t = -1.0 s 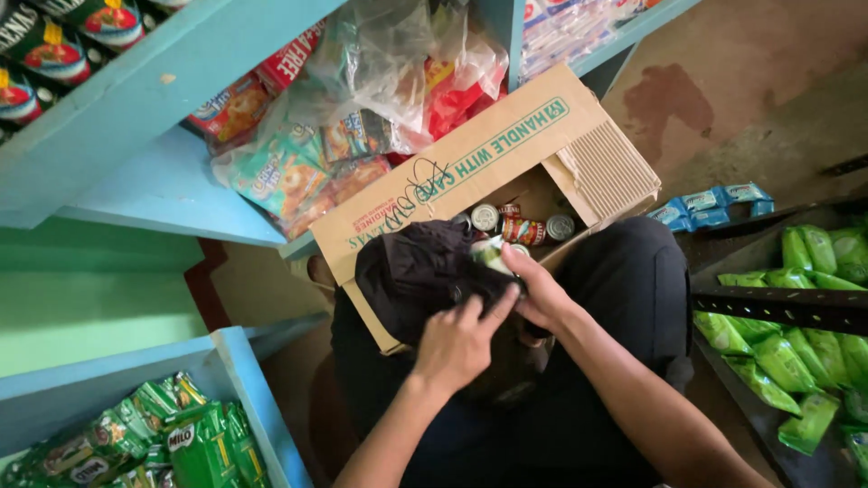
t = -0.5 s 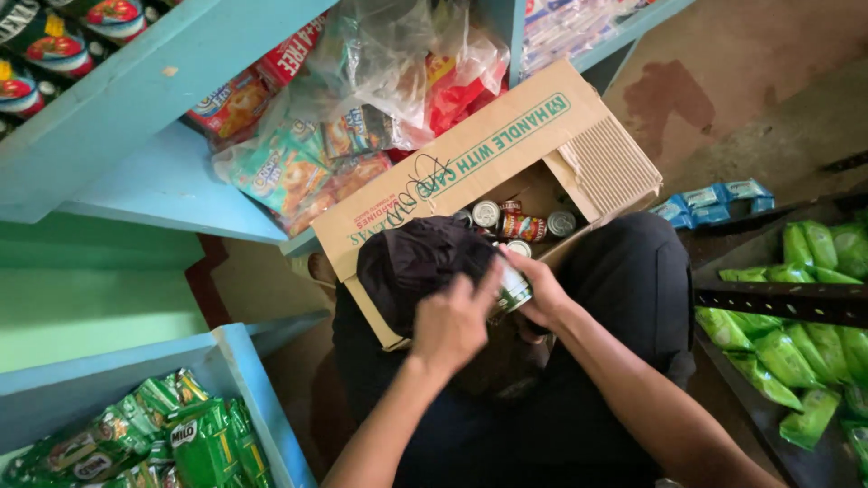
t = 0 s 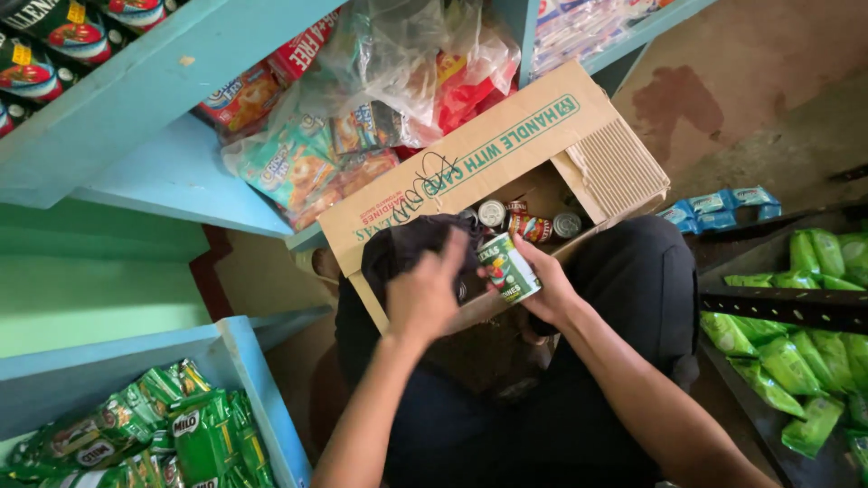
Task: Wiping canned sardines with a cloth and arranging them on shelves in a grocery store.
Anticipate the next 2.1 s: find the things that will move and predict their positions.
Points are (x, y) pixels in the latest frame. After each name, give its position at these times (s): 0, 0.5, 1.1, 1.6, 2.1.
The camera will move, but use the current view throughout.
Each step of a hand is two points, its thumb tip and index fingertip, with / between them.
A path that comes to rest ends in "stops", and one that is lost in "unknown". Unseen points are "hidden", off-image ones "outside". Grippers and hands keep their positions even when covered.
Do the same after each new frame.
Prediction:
left hand: (444, 278)/(466, 236) (477, 296)/(507, 252) (448, 271)/(452, 226) (488, 294)/(501, 254) (481, 310)/(509, 269)

